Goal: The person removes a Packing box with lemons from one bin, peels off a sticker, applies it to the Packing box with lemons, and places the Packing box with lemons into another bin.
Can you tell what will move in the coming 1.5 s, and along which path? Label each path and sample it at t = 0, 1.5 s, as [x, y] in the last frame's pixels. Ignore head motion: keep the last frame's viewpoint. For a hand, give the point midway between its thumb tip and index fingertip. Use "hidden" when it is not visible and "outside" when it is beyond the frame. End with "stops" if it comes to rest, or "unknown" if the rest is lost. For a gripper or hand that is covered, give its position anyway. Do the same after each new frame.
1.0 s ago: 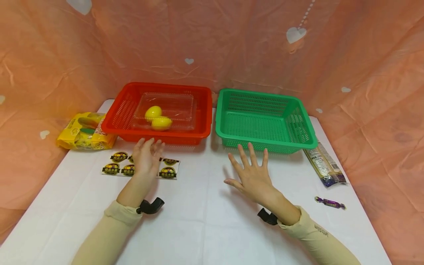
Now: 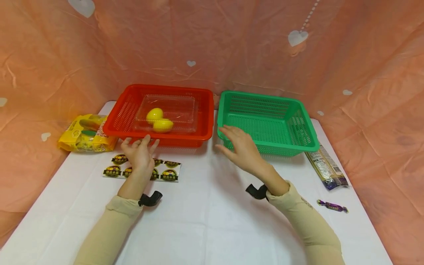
right hand: [215, 137] [185, 97]

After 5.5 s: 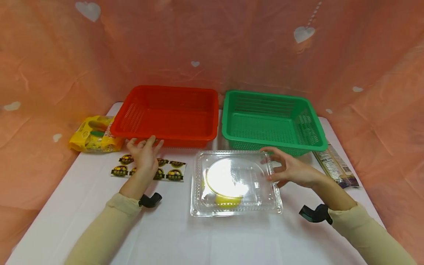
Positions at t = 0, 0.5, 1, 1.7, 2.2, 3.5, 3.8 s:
clear plastic box with lemons: [236, 183] [243, 186] stops
white sheet of black and yellow stickers: [134, 169] [134, 169] [134, 169] [134, 169] [134, 169] [162, 167] [160, 162]
round black and yellow sticker: [127, 159] [127, 159] [127, 159] [127, 159] hidden [138, 156] [134, 150]
left hand: [142, 137] [143, 136] [143, 137] [139, 137] [132, 149] [128, 159] [122, 150]
right hand: [260, 164] [267, 170] [270, 172] [275, 170] [279, 172] [286, 168] [287, 161]

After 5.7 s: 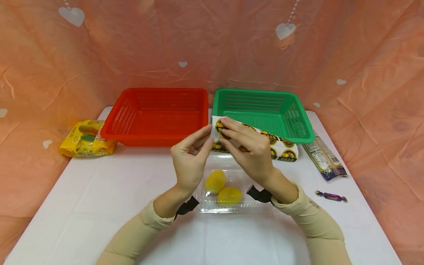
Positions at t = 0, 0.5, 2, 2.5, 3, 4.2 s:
white sheet of black and yellow stickers: [258, 138] [247, 137] [157, 159] [159, 163] stops
round black and yellow sticker: [221, 127] [220, 128] [251, 133] [251, 135] [250, 136] [233, 150]
left hand: [209, 133] [205, 135] [119, 153] [136, 139] [215, 142] [228, 148]
right hand: [218, 137] [223, 132] [259, 135] [258, 136] [258, 137] [239, 155]

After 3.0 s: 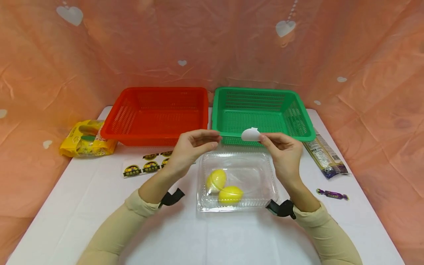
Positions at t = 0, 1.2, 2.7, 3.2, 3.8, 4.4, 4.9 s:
round black and yellow sticker: [251, 135] [233, 149] [238, 172] stops
left hand: [215, 141] [229, 147] [229, 171] [229, 171] [230, 172] [231, 170] [231, 157]
right hand: [258, 136] [239, 154] [239, 171] [240, 171] [238, 173] [236, 168] [236, 159]

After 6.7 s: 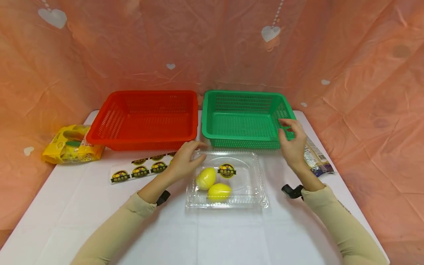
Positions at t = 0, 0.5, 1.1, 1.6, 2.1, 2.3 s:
clear plastic box with lemons: [227, 180] [227, 180] [226, 180] [225, 171] [244, 139] [255, 124]
round black and yellow sticker: [227, 171] [227, 171] [226, 170] [227, 163] [246, 130] [255, 115]
left hand: [203, 153] [194, 165] [194, 167] [194, 159] [210, 125] [221, 108]
right hand: [278, 126] [301, 132] [293, 136] [289, 137] stops

